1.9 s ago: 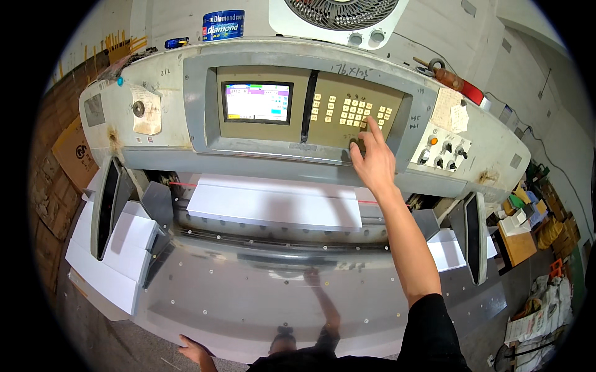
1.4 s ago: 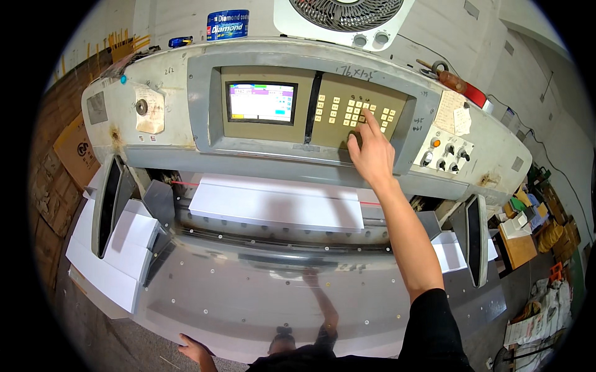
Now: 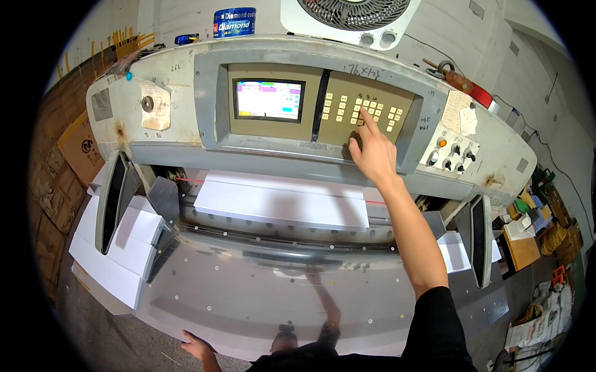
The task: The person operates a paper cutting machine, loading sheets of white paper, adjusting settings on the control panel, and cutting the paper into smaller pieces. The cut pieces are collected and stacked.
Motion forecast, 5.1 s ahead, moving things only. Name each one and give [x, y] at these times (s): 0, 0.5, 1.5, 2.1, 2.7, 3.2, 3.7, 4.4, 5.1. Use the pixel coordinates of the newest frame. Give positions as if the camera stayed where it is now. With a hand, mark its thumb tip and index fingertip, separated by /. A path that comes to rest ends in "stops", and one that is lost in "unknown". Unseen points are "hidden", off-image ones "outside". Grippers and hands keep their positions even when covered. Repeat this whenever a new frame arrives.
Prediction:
long white paper stack: [281, 205] [281, 205] [274, 210] [288, 285] [353, 359] [441, 322] [467, 285] [466, 281] [454, 283]
left hand: [183, 331]/[184, 340] [184, 332]/[183, 343] [192, 209]/[188, 209] [184, 282]/[182, 280] [221, 362]/[225, 356] [351, 335]/[351, 331] [413, 305]/[413, 303] [427, 303]/[427, 308] [385, 334]/[388, 331]
right hand: [356, 140]/[362, 136] [372, 160]/[376, 158] [374, 229]/[374, 230] [392, 297]/[394, 295] [411, 355]/[406, 352] [473, 322]/[469, 321] [489, 284]/[486, 285] [489, 281]/[487, 292] [467, 304]/[465, 309]

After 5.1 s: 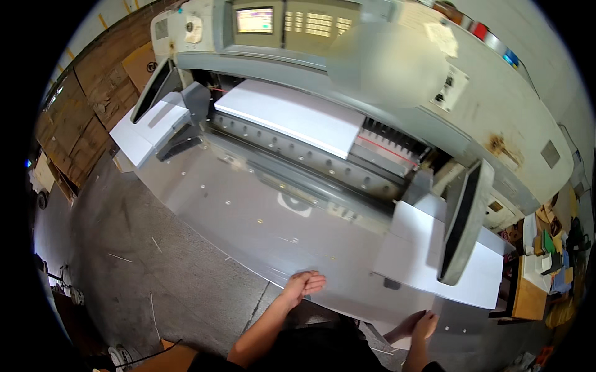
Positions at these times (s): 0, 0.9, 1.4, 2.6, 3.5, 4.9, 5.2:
left hand: [311, 272]/[318, 273] [155, 206]/[152, 206] [273, 132]/[274, 138] [157, 188]/[153, 190] [163, 194]/[162, 211] stops
right hand: [432, 309]/[428, 315] [307, 297]/[289, 303] [308, 296]/[304, 303] [315, 287]/[311, 285] [318, 294]/[310, 301] [318, 292]/[309, 301] [323, 298]/[308, 304]

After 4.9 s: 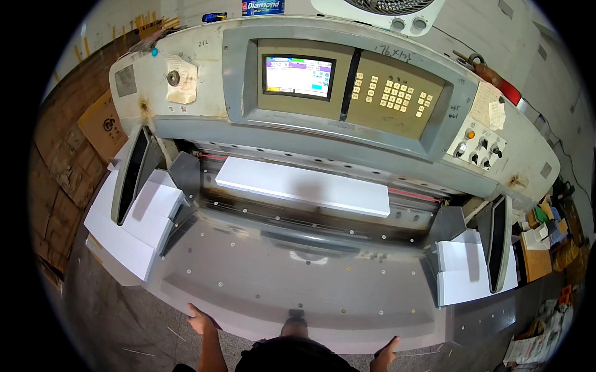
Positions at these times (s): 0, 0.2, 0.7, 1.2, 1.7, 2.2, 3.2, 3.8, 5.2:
long white paper stack: [303, 187] [303, 187] [303, 187] [303, 187] [303, 187] [303, 187] [307, 197] [333, 316] [485, 310]
left hand: [189, 302]/[192, 317] [190, 303]/[192, 317] [189, 303]/[190, 317] [188, 303]/[193, 315] [189, 304]/[193, 315] [189, 303]/[193, 317] [209, 189]/[205, 189] [190, 293]/[187, 289] [432, 329]/[428, 327]
right hand: [396, 337]/[385, 346] [395, 339]/[382, 349] [418, 325]/[431, 330] [389, 137]/[393, 130] [384, 123]/[389, 113] [404, 141]/[407, 135] [388, 221]/[392, 222] [407, 347]/[419, 352] [501, 308]/[497, 308]

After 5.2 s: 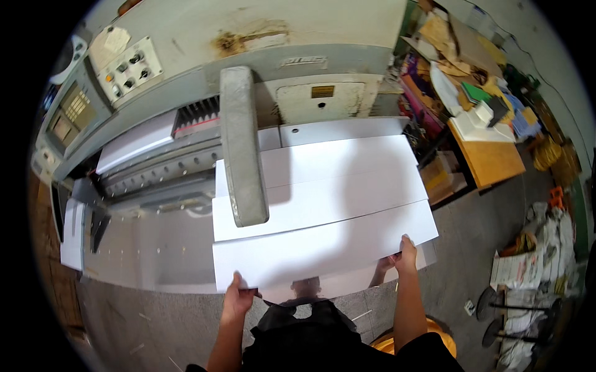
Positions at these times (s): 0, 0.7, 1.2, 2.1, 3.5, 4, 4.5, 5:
long white paper stack: [328, 248] [312, 247] [305, 248] stops
white paper stack: [136, 142] [136, 142] [136, 142] [139, 161] [135, 242] [149, 250] [178, 252] [151, 259]
left hand: [235, 272]/[242, 270] [246, 282]/[253, 289] [190, 315]/[196, 316] [107, 244]/[114, 243] [103, 289]/[105, 278] [95, 275]/[100, 267] [100, 249]/[102, 240] [100, 275]/[104, 280]
right hand: [404, 237]/[400, 238] [400, 241]/[389, 263] [324, 268]/[318, 277] [188, 123]/[190, 125] [142, 296]/[147, 298] [151, 316]/[158, 320] [181, 288]/[189, 288] [208, 265]/[215, 265]

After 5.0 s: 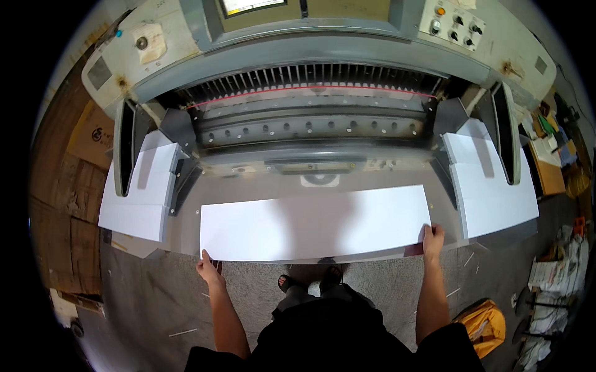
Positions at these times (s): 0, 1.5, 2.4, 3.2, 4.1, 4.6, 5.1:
white paper stack: [315, 226] [291, 93] [294, 95] [299, 97] [305, 89] stops
left hand: [203, 250]/[205, 258] [256, 96]/[259, 102] [270, 98]/[276, 105] [295, 96]/[299, 100] [205, 256]/[203, 266] [210, 248]/[218, 261] [210, 248]/[219, 261]
right hand: [427, 226]/[429, 227] [368, 93]/[362, 99] [348, 85]/[339, 96] [395, 226]/[392, 231] [419, 240]/[407, 241] [423, 238]/[412, 245] [423, 237]/[413, 245]

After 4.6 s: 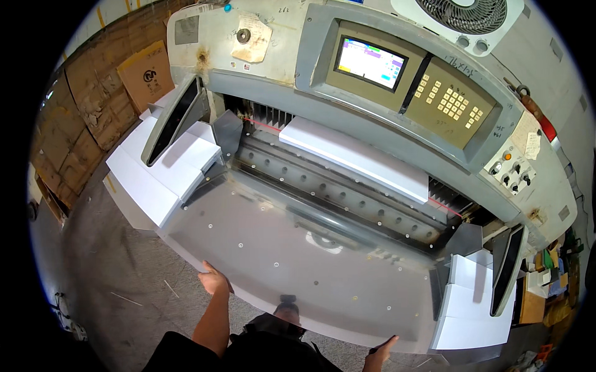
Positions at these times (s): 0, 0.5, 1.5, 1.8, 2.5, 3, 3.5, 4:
narrow white paper offcut bundle: hidden hidden hidden [354, 169] [354, 169] [356, 173] [357, 185] [336, 337]
left hand: [205, 260]/[205, 274] [204, 260]/[205, 274] [202, 258]/[202, 272] [202, 259]/[202, 271] [314, 193]/[318, 177] [354, 177]/[360, 166] [355, 187]/[358, 180] [335, 348]/[352, 338]
right hand: [398, 336]/[384, 338] [397, 335]/[385, 338] [394, 335]/[382, 338] [396, 336]/[385, 338] [387, 349]/[376, 357] [368, 363]/[352, 364] [339, 365]/[327, 366] [355, 343]/[348, 336]

